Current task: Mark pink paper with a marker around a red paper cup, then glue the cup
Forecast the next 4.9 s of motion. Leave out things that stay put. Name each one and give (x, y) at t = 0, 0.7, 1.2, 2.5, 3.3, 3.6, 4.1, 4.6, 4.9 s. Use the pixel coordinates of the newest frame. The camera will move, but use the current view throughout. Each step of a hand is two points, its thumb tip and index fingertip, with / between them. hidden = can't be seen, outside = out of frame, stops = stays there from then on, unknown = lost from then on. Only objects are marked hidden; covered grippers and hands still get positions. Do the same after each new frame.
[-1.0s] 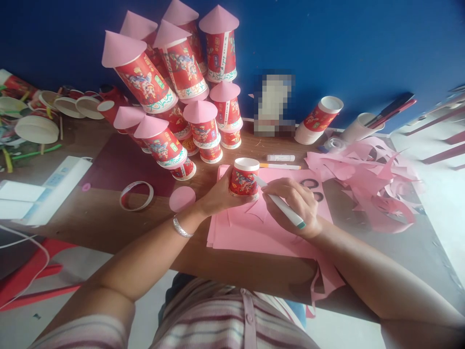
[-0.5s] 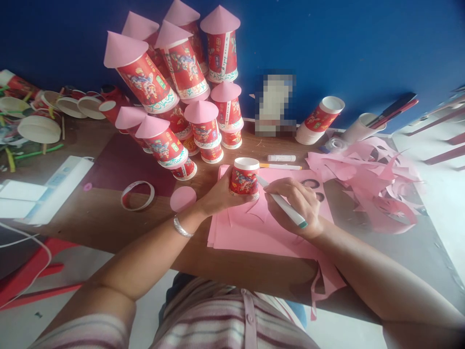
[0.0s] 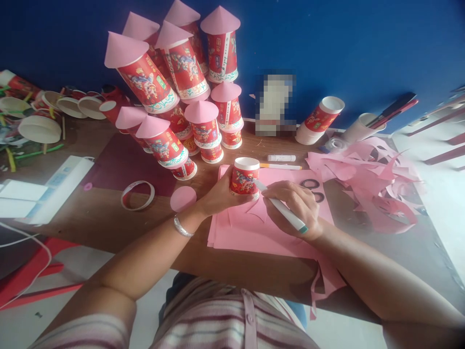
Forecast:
red patterned paper cup: (245, 177) (246, 178) (246, 178) (244, 176) (244, 175) (243, 173) (239, 170) stops
white marker with teal end: (284, 210) (283, 207) (281, 208) (283, 205) (284, 207) (278, 187) (270, 184) (272, 181) (276, 177)
left hand: (260, 197)/(248, 172) (262, 197)/(251, 172) (261, 198)/(251, 172) (261, 193)/(249, 175) (260, 195)/(251, 174) (258, 192)/(249, 169) (257, 186)/(246, 167) (255, 191)/(248, 166) (256, 189)/(244, 163)
right hand: (266, 194)/(262, 198) (267, 193)/(261, 194) (267, 194)/(260, 197) (269, 191)/(262, 194) (266, 193)/(260, 195) (272, 186)/(259, 182) (254, 192)/(255, 181) (258, 187)/(258, 181) (263, 184)/(263, 176)

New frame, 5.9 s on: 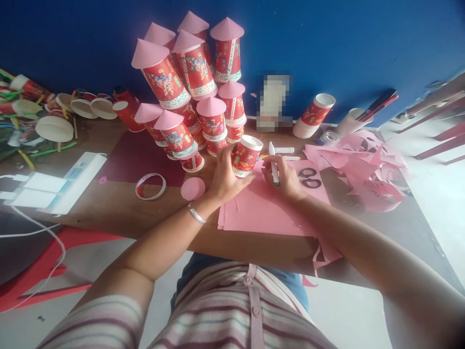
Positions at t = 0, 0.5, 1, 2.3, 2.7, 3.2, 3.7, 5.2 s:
red patterned paper cup: (246, 156) (241, 147) (237, 145) (246, 155) (242, 153) (247, 159) hidden (241, 155)
white marker with teal end: (274, 164) (276, 165) (298, 144) (284, 151) (283, 161) (280, 166) (279, 165) (294, 164)
left hand: (259, 175)/(239, 145) (226, 144)/(244, 149) (217, 138)/(244, 147) (255, 168)/(250, 153) (241, 158)/(247, 154) (255, 169)/(256, 158) unknown
right hand: (264, 169)/(263, 162) (265, 169)/(265, 162) (280, 146)/(287, 139) (265, 156)/(273, 144) (265, 166)/(274, 155) (259, 174)/(270, 162) (259, 176)/(269, 162) (281, 157)/(274, 156)

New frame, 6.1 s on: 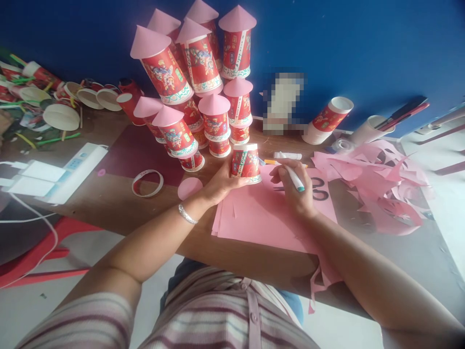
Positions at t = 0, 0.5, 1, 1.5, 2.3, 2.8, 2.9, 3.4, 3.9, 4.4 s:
red patterned paper cup: (246, 164) (246, 163) (250, 173) (253, 182) stops
white marker with teal end: (292, 176) (295, 176) (293, 174) (289, 170) (285, 167) (287, 166) (289, 166) (290, 165) (292, 164) (295, 161)
small blue marker cap: (262, 162) (262, 162) (262, 162) (262, 162) (260, 162) (259, 161) (259, 160) (261, 155) (264, 160) (272, 153)
left hand: (257, 179)/(255, 159) (262, 180)/(253, 169) unknown
right hand: (279, 170)/(275, 164) (279, 169)/(277, 168) (280, 168)/(278, 163) (280, 167)/(282, 168) (279, 166)/(277, 165) (281, 165)/(278, 165) (283, 165)/(280, 165) (283, 163)/(281, 165) (290, 157)/(286, 166) (294, 156)/(290, 163)

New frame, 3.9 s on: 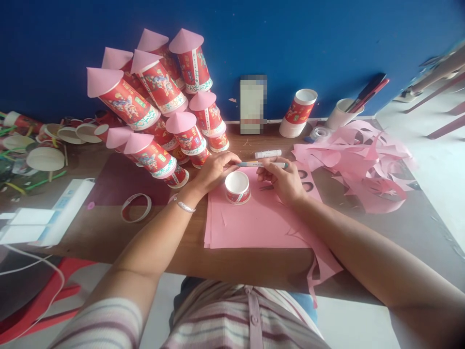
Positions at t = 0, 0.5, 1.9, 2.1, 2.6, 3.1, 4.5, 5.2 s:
white marker with teal end: (267, 165) (269, 161) (259, 164) (258, 163) stops
left hand: (240, 166)/(240, 164) (228, 160)/(236, 152) (232, 177)/(243, 178) (238, 181)/(241, 178) (236, 179)/(234, 176) (223, 167)/(240, 174) (218, 181)/(227, 167) (244, 206)/(244, 177)
right hand: (262, 159)/(264, 166) (266, 157)/(267, 162) (263, 165)/(261, 162) (261, 165)/(258, 160) (244, 221)/(237, 163) (242, 211)/(243, 161) (248, 187)/(237, 167) (260, 172)/(254, 165)

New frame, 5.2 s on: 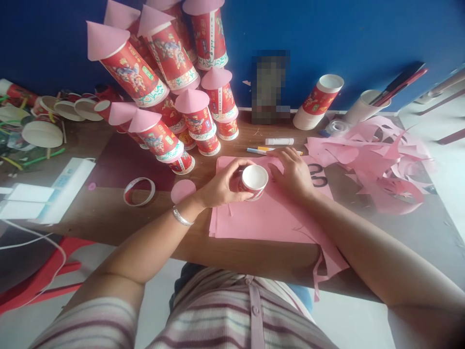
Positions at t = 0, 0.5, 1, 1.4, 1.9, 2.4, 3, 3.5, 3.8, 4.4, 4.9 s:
red patterned paper cup: (251, 181) (255, 190) stops
white glue tube: (280, 142) (280, 142) (280, 142) (280, 142) (280, 142) (280, 142) (280, 142) (270, 136) (279, 149) (296, 145) (289, 151)
small translucent glue cap: (267, 142) (267, 142) (267, 142) (267, 142) (267, 142) (267, 142) (267, 142) (256, 134) (257, 153) hidden hidden
left hand: (254, 197)/(255, 166) (231, 189)/(237, 166) (189, 201)/(198, 182) (193, 192)/(204, 180) (229, 159)/(237, 152) (232, 169)/(241, 165) (232, 161)/(238, 160) (249, 151)/(256, 128) (262, 158)/(264, 147) (234, 154)/(239, 154) (256, 165)/(254, 139)
right hand: (270, 164)/(263, 156) (269, 166)/(263, 159) (269, 165)/(263, 155) (283, 154)/(278, 149) (285, 141)/(280, 139) (284, 105)/(271, 85) (281, 139)/(280, 137) (277, 141)/(271, 136) (276, 152)/(266, 150) (296, 145)/(295, 145) (306, 149)/(285, 149)

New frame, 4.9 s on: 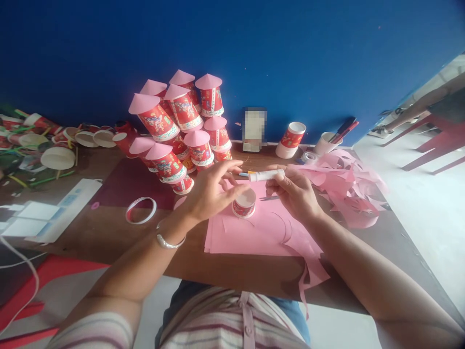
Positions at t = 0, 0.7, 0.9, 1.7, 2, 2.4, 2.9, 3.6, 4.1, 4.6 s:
red patterned paper cup: (244, 203) (244, 203) (244, 203) (244, 203) (244, 203) (243, 201) (240, 192) (245, 204) stops
white glue tube: (267, 175) (259, 192) (260, 191) (257, 193) (258, 192) (275, 177) (283, 177) (272, 189) (272, 187) (272, 184)
left hand: (245, 186)/(243, 167) (261, 197)/(259, 190) (258, 196)/(257, 189) (257, 198)/(255, 191) (257, 199)/(256, 187) (252, 217)/(242, 187) (248, 204)/(244, 184) (253, 218)/(247, 197) stops
right hand: (276, 174)/(266, 174) (274, 180)/(271, 202) (276, 189)/(269, 199) (273, 187)/(261, 199) (272, 187)/(257, 187) (284, 176)/(278, 172) (269, 181)/(269, 179) (253, 189)/(263, 193) (253, 187)/(263, 192) (254, 185)/(263, 190)

